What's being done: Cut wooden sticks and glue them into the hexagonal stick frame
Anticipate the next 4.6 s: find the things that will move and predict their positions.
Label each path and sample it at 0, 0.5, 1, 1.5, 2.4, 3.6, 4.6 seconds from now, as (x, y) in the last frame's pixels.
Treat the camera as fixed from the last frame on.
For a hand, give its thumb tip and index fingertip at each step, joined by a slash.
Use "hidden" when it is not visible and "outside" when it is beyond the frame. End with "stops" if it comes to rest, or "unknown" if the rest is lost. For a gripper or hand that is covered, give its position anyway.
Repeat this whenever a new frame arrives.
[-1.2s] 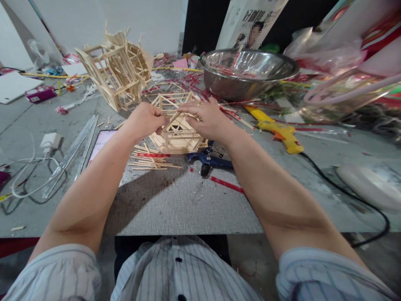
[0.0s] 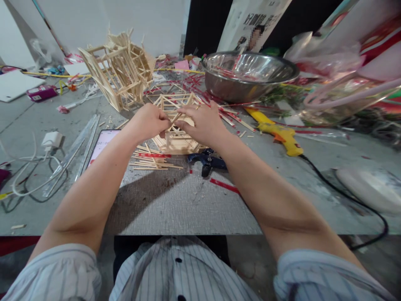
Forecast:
short wooden stick: (175, 120) (174, 119) (180, 116) (183, 131) stops
left hand: (168, 127)/(166, 135) (166, 127)/(166, 135) (169, 125)/(172, 128) (172, 130)/(173, 132) (161, 134)/(174, 128) (170, 133)/(173, 134) (164, 136)/(172, 127)
right hand: (173, 121)/(172, 114) (177, 122)/(172, 115) (185, 115)/(181, 108) (191, 132)/(188, 136) stops

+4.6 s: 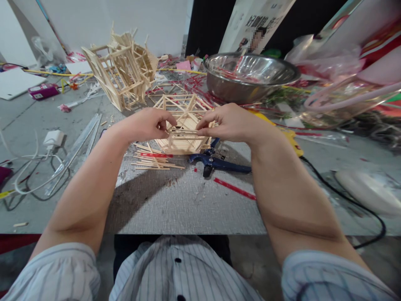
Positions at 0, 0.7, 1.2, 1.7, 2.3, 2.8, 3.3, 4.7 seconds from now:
left hand: (167, 136)/(175, 127) (169, 135)/(175, 130) (170, 135)/(174, 132) (170, 134)/(174, 132) (169, 133)/(175, 131) (168, 136)/(175, 132) (168, 133)/(175, 131) (174, 131)/(173, 133)
right hand: (195, 134)/(194, 136) (196, 132)/(193, 134) (197, 133)/(193, 135) (197, 134)/(193, 135) (197, 132)/(194, 135) (197, 133)/(194, 135) (198, 134)/(195, 135) (210, 134)/(210, 135)

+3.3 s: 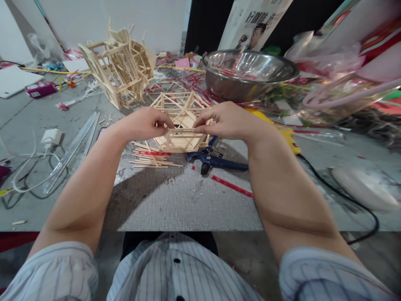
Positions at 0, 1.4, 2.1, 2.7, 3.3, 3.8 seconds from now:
left hand: (166, 131)/(173, 129) (171, 129)/(171, 132) (166, 130)/(172, 131) (165, 132)/(170, 122) (161, 159)/(160, 162) (146, 161)/(145, 162)
right hand: (195, 132)/(192, 133) (207, 132)/(207, 133) (208, 131)/(207, 133) (209, 130)/(210, 131) (221, 135)/(219, 138) (220, 148)/(219, 147)

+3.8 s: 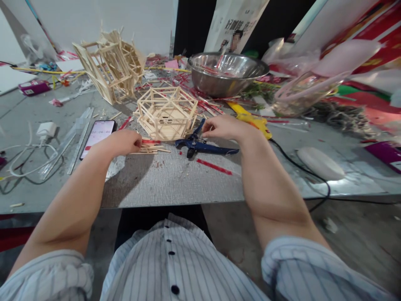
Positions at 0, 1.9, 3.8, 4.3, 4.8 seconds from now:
left hand: (138, 150)/(137, 151) (157, 142)/(155, 130) (121, 105)/(120, 99) (115, 95)/(109, 87) (126, 101)/(113, 86)
right hand: (204, 136)/(203, 136) (195, 114)/(195, 112) unknown

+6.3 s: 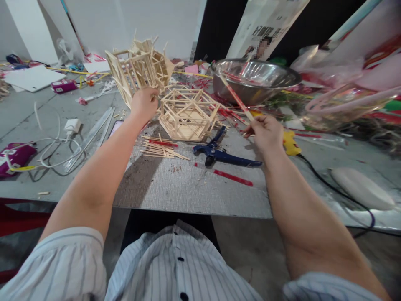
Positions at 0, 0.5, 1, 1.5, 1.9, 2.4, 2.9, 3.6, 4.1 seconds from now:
long wooden chopstick: (238, 101) (208, 138) (209, 136) (222, 140) (213, 136) (236, 119) (238, 124) (218, 134) (202, 117)
long wooden chopstick: (239, 102) (209, 138) (210, 136) (223, 141) (215, 137) (238, 121) (239, 125) (219, 135) (203, 117)
red and clear chopstick wrapper: (237, 99) (204, 140) (205, 139) (201, 148) (188, 146) (181, 130) (149, 106) (158, 121) (158, 121)
left hand: (154, 98)/(160, 94) (185, 142)/(178, 146) (185, 147)/(179, 150) (188, 151)/(181, 157) (185, 148)/(180, 151) (169, 136)/(165, 141) (145, 121)/(144, 114) (189, 152)/(189, 142) (171, 137)/(171, 138)
right hand: (250, 123)/(249, 124) (225, 136)/(227, 132) (234, 126)/(221, 130) (206, 146)/(202, 149) (222, 133)/(209, 134) (288, 104)/(272, 116) (264, 108)/(257, 116) (235, 127)/(226, 127) (207, 171)/(203, 163)

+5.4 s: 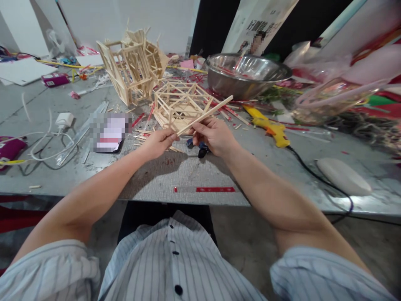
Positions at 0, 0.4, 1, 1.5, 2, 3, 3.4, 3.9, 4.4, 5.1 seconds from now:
blue cutting pliers: (202, 145) (202, 145) (202, 145) (202, 145) (202, 145) (202, 145) (202, 145) (202, 145) (202, 145) (223, 130)
long wooden chopstick: (204, 115) (191, 123) (197, 122) (199, 119) (204, 113) (194, 114) (195, 114) (195, 115) (181, 110) (169, 98)
long wooden chopstick: (205, 117) (196, 123) (202, 124) (202, 121) (210, 116) (200, 115) (199, 115) (199, 116) (253, 91) (224, 122)
left hand: (177, 137)/(177, 144) (187, 157)/(183, 160) (183, 152)/(178, 157) (170, 148)/(169, 149) (184, 139)/(184, 140) (185, 148)/(186, 150) (184, 148)/(186, 151) (185, 148)/(184, 152) (182, 141)/(177, 147) (176, 134)/(175, 139)
right hand: (189, 124)/(190, 127) (183, 142)/(187, 144) (181, 147)/(184, 148) (184, 138)/(190, 141) (186, 136)/(189, 138) (182, 139)/(185, 141) (181, 140)/(185, 140) (182, 140)/(185, 142) (211, 116)/(211, 117) unknown

